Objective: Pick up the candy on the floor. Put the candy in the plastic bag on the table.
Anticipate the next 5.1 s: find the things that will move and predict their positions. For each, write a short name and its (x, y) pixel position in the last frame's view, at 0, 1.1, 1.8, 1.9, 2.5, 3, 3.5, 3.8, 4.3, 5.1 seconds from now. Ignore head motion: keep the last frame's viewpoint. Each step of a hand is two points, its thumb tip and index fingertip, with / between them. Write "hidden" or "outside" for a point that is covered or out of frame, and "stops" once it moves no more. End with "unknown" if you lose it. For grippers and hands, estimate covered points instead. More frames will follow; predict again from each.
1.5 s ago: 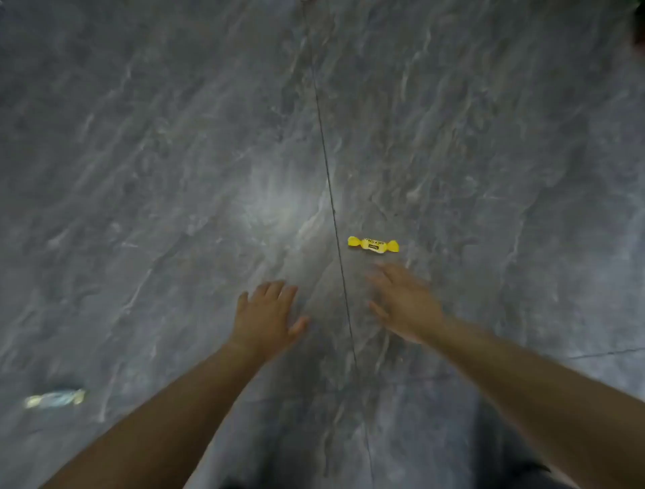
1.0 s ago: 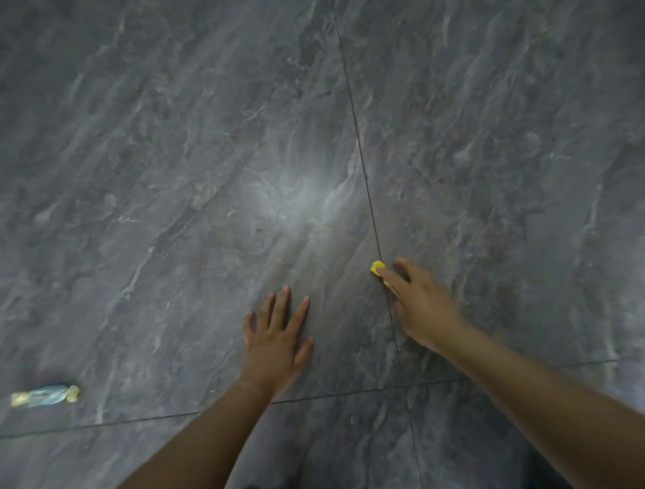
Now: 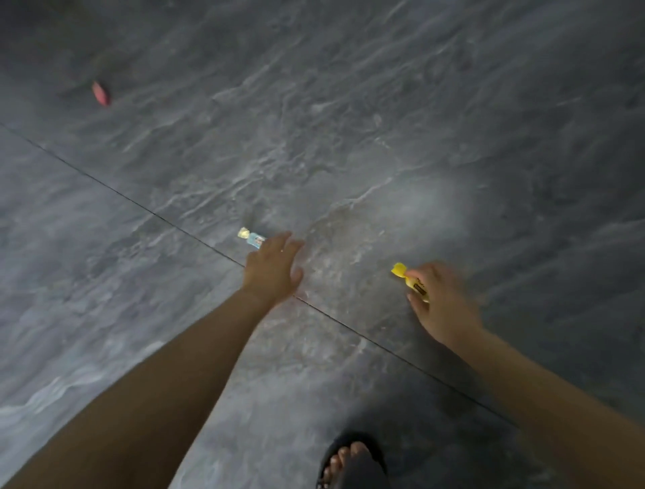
yellow wrapped candy: (414, 285) (546, 334) (552, 333) (621, 351) hidden hidden hidden hidden hidden hidden
light blue candy with pale gold ends: (256, 240) (394, 297) (401, 312) (425, 313) hidden hidden hidden hidden hidden hidden
left hand: (299, 265)/(300, 238) (413, 293)/(397, 289) (411, 320)/(406, 300) (439, 324)/(430, 300) unknown
right hand: (412, 297)/(409, 280) (533, 346)/(546, 324) (553, 341)/(546, 324) (618, 355)/(605, 332) unknown

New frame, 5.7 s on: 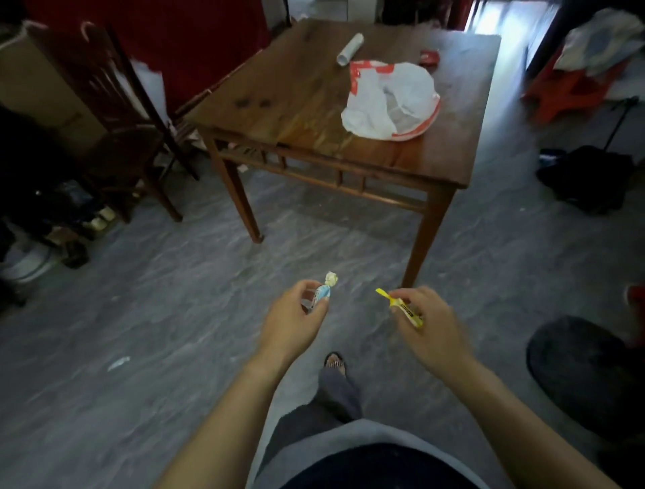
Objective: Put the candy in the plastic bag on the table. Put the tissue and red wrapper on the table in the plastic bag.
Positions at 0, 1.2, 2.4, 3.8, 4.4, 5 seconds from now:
yellow wrapped candy: (404, 311) (396, 116) (396, 114) (396, 114) hidden hidden
light blue candy with pale gold ends: (321, 293) (366, 53) (400, 87) (450, 88) hidden hidden
left hand: (328, 293)/(324, 283) (364, 81)/(362, 78) (395, 107)/(400, 103) (568, 179)/(577, 173) (628, 139)/(624, 133) (600, 65)/(586, 63)
right hand: (394, 307)/(388, 297) (407, 82)/(409, 78) (432, 127)/(442, 127) (604, 185)/(628, 204) outside (627, 58)/(629, 63)

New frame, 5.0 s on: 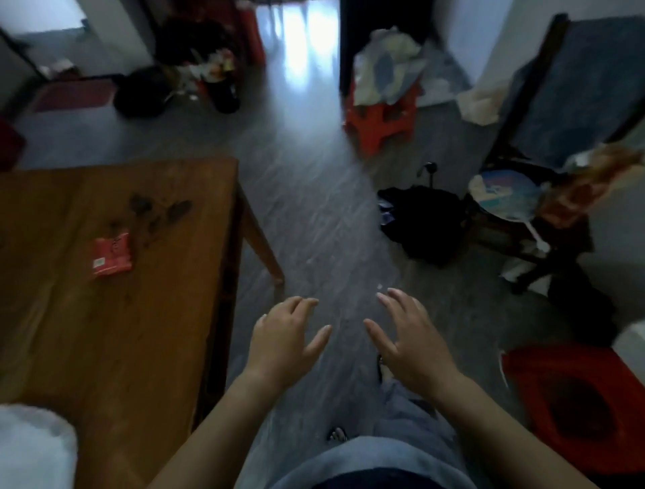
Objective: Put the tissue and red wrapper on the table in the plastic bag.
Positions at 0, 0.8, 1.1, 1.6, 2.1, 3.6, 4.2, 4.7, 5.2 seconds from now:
red snack wrapper: (112, 254) (112, 254) (112, 254) (87, 261) (62, 251) (91, 223) (126, 296) outside outside
white tissue roll: outside outside outside outside outside (63, 267) (130, 362) outside outside
left hand: (330, 324)/(316, 296) (136, 285)/(111, 290) (103, 288)/(74, 294) (98, 294)/(78, 300) (80, 292)/(59, 297) (74, 263)/(43, 276) (144, 345)/(113, 381) outside outside
right hand: (363, 319)/(376, 291) (150, 233)/(144, 221) (112, 245)/(99, 233) (95, 267)/(64, 266) (68, 258)/(53, 254) (104, 236)/(88, 232) (145, 310)/(118, 319) outside outside

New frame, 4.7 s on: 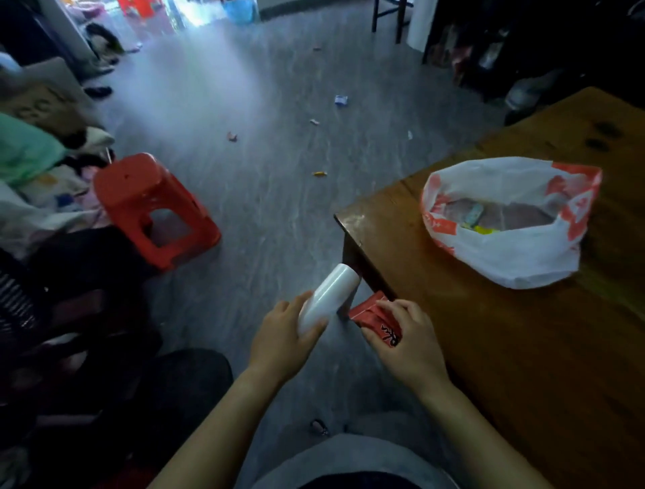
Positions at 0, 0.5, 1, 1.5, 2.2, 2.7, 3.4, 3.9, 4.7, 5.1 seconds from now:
white and orange plastic bag: (511, 219) (511, 219) (511, 219) (511, 219) (499, 218) (501, 212) (495, 224) (504, 219) (515, 218) (515, 218)
red snack wrapper: (376, 318) (396, 228) (504, 224) (509, 208) (502, 210) stops
white tissue roll: (324, 301) (346, 205) (452, 171) (484, 159) (509, 220) (515, 228) (481, 227) (536, 214) (556, 227) (556, 227)
left hand: (326, 317)/(310, 284) (346, 212)/(338, 193) (444, 176)/(453, 160) (469, 161)/(485, 149) (499, 218)/(518, 208) (511, 205)/(531, 200) (511, 170)/(517, 169) (511, 157)/(520, 159) (501, 158)/(505, 147) (395, 148)/(397, 143)
right hand: (361, 330)/(377, 299) (383, 218)/(397, 200) (492, 192)/(519, 193) (534, 181)/(557, 187) (590, 250)/(596, 252) (595, 238)/(598, 239) (495, 238)/(513, 232) (549, 230)/(571, 225) (533, 190)/(555, 187) (419, 148)/(436, 149)

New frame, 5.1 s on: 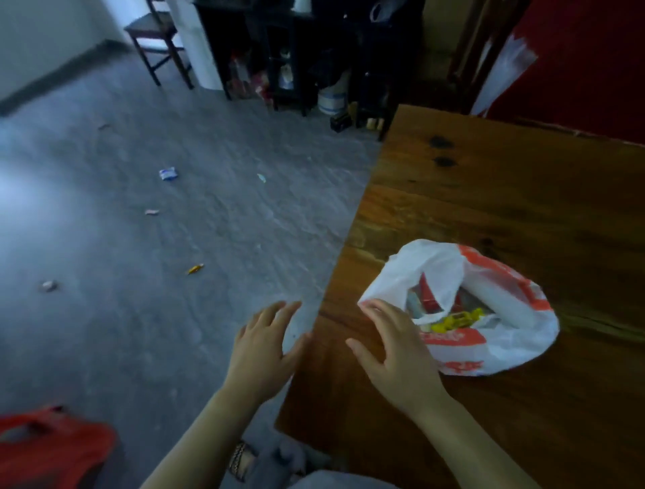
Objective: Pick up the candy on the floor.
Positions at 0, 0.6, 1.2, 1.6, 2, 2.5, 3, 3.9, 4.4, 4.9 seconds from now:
gold wrapped candy: (195, 268) (195, 268) (195, 268) (195, 268) (195, 268) (195, 269) (207, 267) (194, 174) (253, 134) (279, 172)
left hand: (309, 332)/(299, 299) outside (70, 208)/(74, 209) (80, 162)/(85, 168) (101, 193)/(97, 193) (173, 266)/(168, 264) (185, 278)/(181, 276) (159, 166)/(154, 167) (220, 116)/(220, 116) (259, 160)/(258, 158)
right hand: (350, 338)/(357, 302) outside/(30, 328) (100, 205)/(128, 202) (117, 164)/(129, 160) (129, 184)/(135, 182) (187, 264)/(185, 261) (200, 263)/(199, 261) (180, 159)/(182, 159) (241, 118)/(244, 118) (273, 161)/(275, 161)

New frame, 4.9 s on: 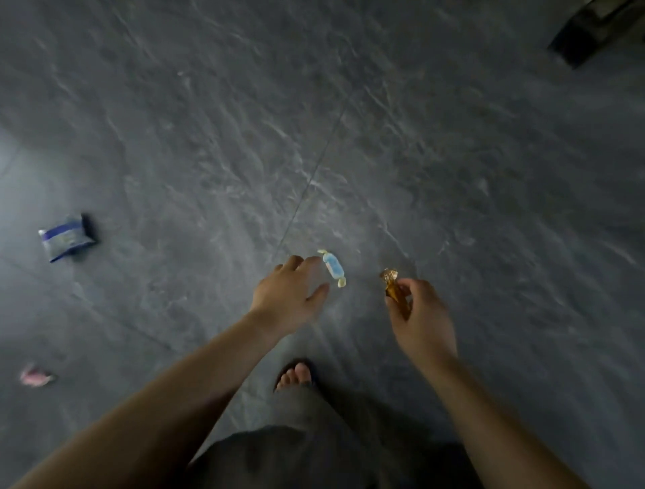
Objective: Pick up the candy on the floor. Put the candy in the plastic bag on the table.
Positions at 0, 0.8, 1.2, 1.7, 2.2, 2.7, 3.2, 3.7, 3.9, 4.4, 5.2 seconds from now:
gold wrapped candy: (395, 291) (410, 282) (485, 302) hidden hidden hidden hidden hidden hidden hidden hidden
light blue wrapped candy: (334, 267) (357, 270) (337, 259) hidden hidden hidden hidden hidden hidden hidden hidden
left hand: (327, 283)/(321, 257) (359, 278)/(359, 260) (344, 270)/(344, 240) unknown
right hand: (386, 294)/(394, 284) (407, 287)/(413, 278) (483, 308)/(487, 289) unknown

